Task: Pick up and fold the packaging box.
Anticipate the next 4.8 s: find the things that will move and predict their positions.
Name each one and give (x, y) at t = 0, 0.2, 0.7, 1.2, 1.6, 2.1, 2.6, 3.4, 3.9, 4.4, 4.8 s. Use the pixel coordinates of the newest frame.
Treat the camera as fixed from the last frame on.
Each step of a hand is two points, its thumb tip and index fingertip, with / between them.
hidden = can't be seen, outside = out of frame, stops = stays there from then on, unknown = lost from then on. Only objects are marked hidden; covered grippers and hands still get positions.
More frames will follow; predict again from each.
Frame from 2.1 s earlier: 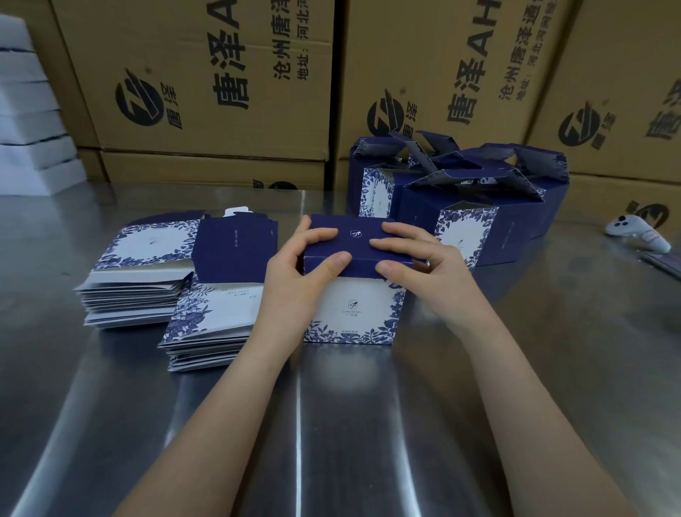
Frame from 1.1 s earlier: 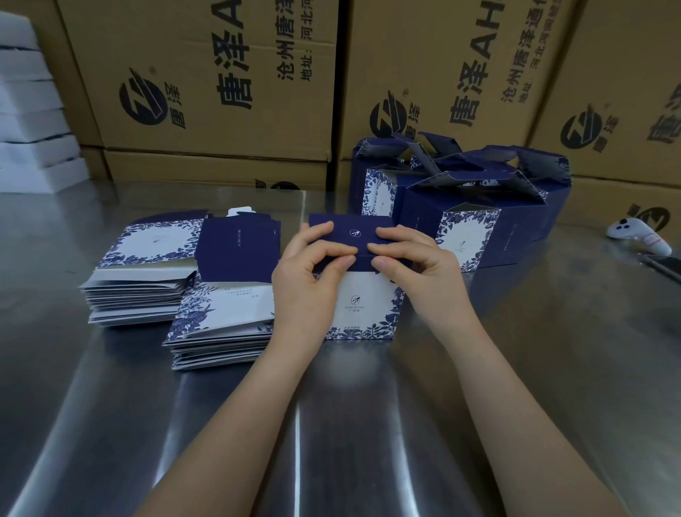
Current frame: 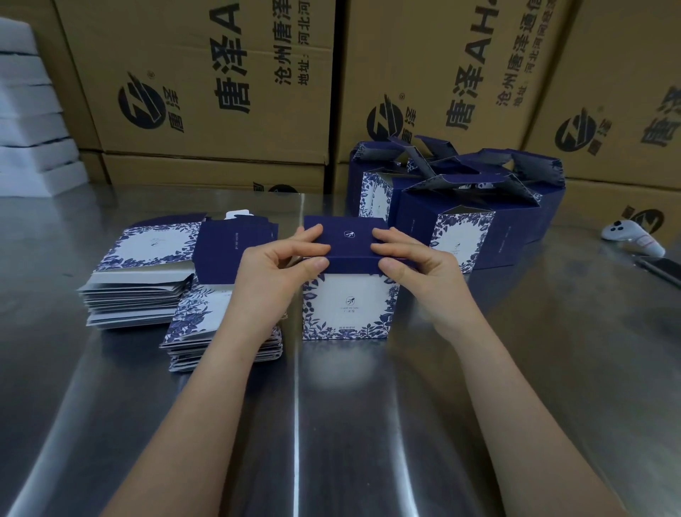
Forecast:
navy floral packaging box: (349, 280) (346, 278) (332, 229) hidden hidden hidden (325, 149) stops
navy floral packaging box: (210, 262) (210, 262) (210, 262) (210, 262) (210, 262) (210, 262) (210, 262) hidden hidden hidden (332, 221)
left hand: (325, 261)/(330, 246) (321, 256)/(327, 241) (348, 267)/(359, 259) unknown
right hand: (379, 264)/(374, 246) (373, 263)/(370, 245) (348, 216)/(345, 207) unknown

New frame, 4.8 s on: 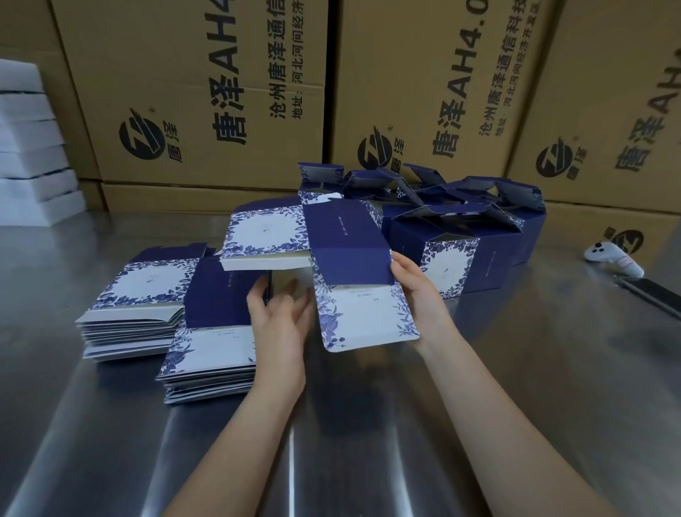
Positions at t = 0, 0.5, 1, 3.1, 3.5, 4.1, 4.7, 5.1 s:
navy floral packaging box: (325, 250) (319, 250) (318, 218) (291, 264) (300, 255) (339, 253) (344, 247) (350, 247)
left hand: (289, 292)/(272, 270) (237, 256)/(239, 249) (260, 257)/(254, 242) unknown
right hand: (385, 265)/(378, 254) (394, 275)/(386, 263) (405, 258)/(401, 234) (313, 282)/(326, 249) (309, 278)/(324, 245) (372, 251)/(379, 228) (389, 248)/(372, 228) (398, 262)/(383, 239)

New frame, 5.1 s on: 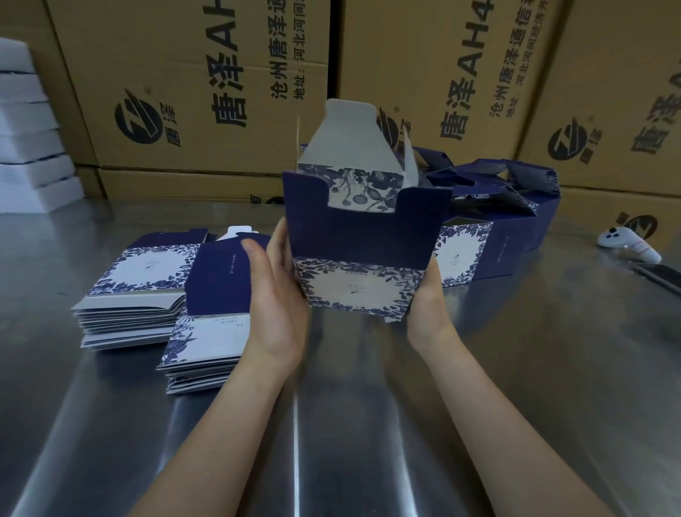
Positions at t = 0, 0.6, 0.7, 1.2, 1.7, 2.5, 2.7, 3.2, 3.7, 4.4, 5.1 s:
navy floral packaging box: (360, 229) (335, 240) (341, 236) (366, 231) (359, 236) (358, 244) (358, 246) (355, 244) (353, 245) (364, 246) (360, 258)
left hand: (260, 234)/(300, 214) (259, 235)/(283, 208) (267, 238)/(297, 207) (310, 243)/(315, 219) (304, 235)/(307, 224) (304, 256)/(300, 183) (307, 257)/(311, 194) (314, 256)/(280, 220) (315, 261)/(280, 218) (322, 273)/(327, 212) (336, 265)/(343, 233)
right hand: (411, 244)/(394, 221) (374, 253)/(353, 243) (394, 242)/(370, 228) (429, 228)/(403, 211) (410, 222)/(405, 199) (415, 230)/(419, 209) (418, 232)/(430, 219) (425, 234)/(417, 226) (426, 246)/(410, 221) (410, 251)/(401, 204) (402, 234)/(416, 186)

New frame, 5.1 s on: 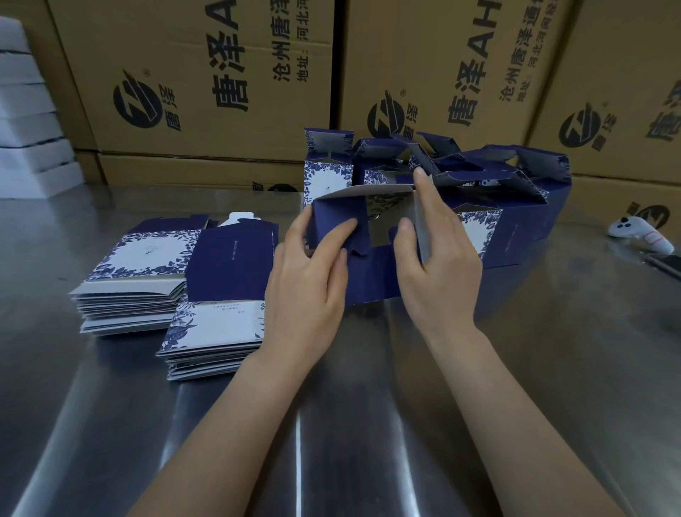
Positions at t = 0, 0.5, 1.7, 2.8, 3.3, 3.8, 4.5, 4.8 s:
navy floral packaging box: (366, 243) (358, 242) (353, 243) (349, 259) (348, 271) (343, 249) (354, 241) (353, 243)
left hand: (341, 250)/(348, 217) (332, 259)/(324, 183) (318, 245)/(308, 182) (294, 235)/(289, 219) (291, 230)/(295, 227) (295, 235)/(284, 208) (308, 250)/(295, 201) (306, 255)/(295, 198)
right hand: (410, 218)/(426, 167) (415, 222)/(416, 188) (383, 242)/(398, 210) (395, 242)/(400, 225) (403, 235)/(396, 235) (391, 240)/(395, 210) (399, 247)/(402, 207) (397, 247)/(408, 200)

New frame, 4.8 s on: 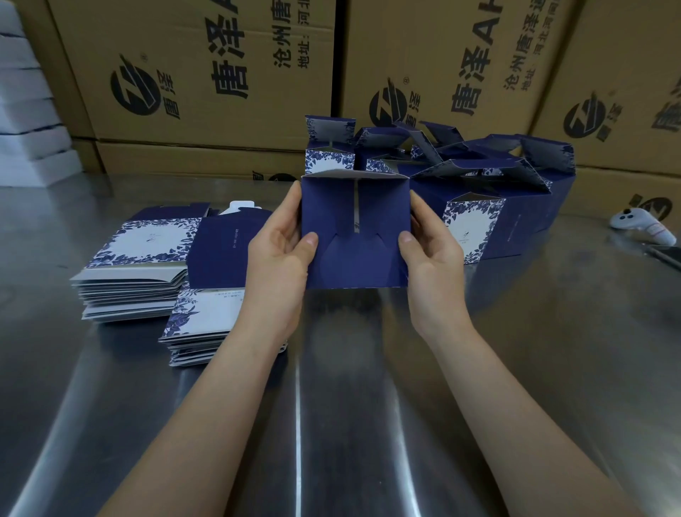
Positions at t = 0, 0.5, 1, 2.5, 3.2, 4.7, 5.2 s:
navy floral packaging box: (355, 230) (358, 238) (357, 239) (356, 251) (357, 250) (359, 200) (351, 209)
left hand: (308, 242)/(297, 184) (309, 247)/(326, 184) (336, 239)/(333, 192) (337, 244)/(306, 199) (335, 240)/(305, 184) (263, 196)/(315, 203) (315, 219)/(333, 206)
right hand: (400, 235)/(411, 187) (404, 246)/(395, 195) (367, 247)/(400, 185) (365, 248)/(405, 199) (379, 233)/(408, 191) (440, 214)/(394, 212) (424, 226)/(392, 225)

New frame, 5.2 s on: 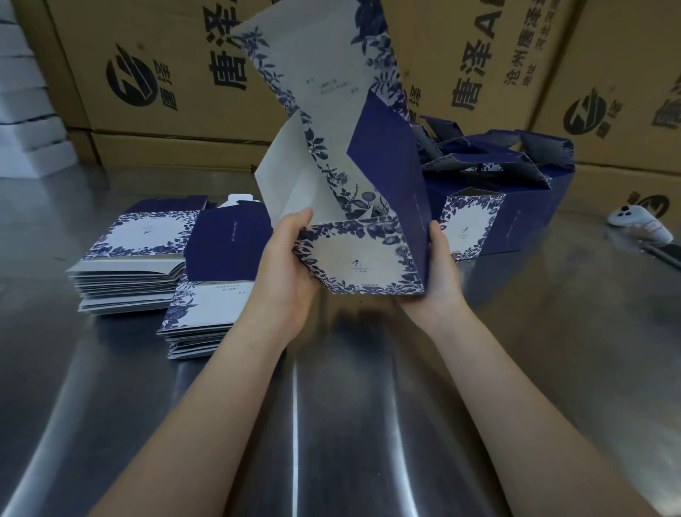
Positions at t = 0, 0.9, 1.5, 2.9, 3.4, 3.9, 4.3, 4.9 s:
navy floral packaging box: (351, 203) (341, 196) (347, 208) (355, 206) (353, 210) (357, 209) stops
left hand: (315, 212)/(333, 198) (287, 233)/(279, 197) (298, 228)/(291, 215) (300, 233)/(295, 222) (302, 234)/(293, 220) (305, 234)/(299, 223) stops
right hand: (424, 220)/(392, 220) (429, 226)/(404, 206) (398, 228)/(382, 198) (327, 234)/(331, 225) (337, 235)/(335, 227) (332, 229)/(328, 225) (332, 228)/(327, 226) (330, 235)/(325, 231)

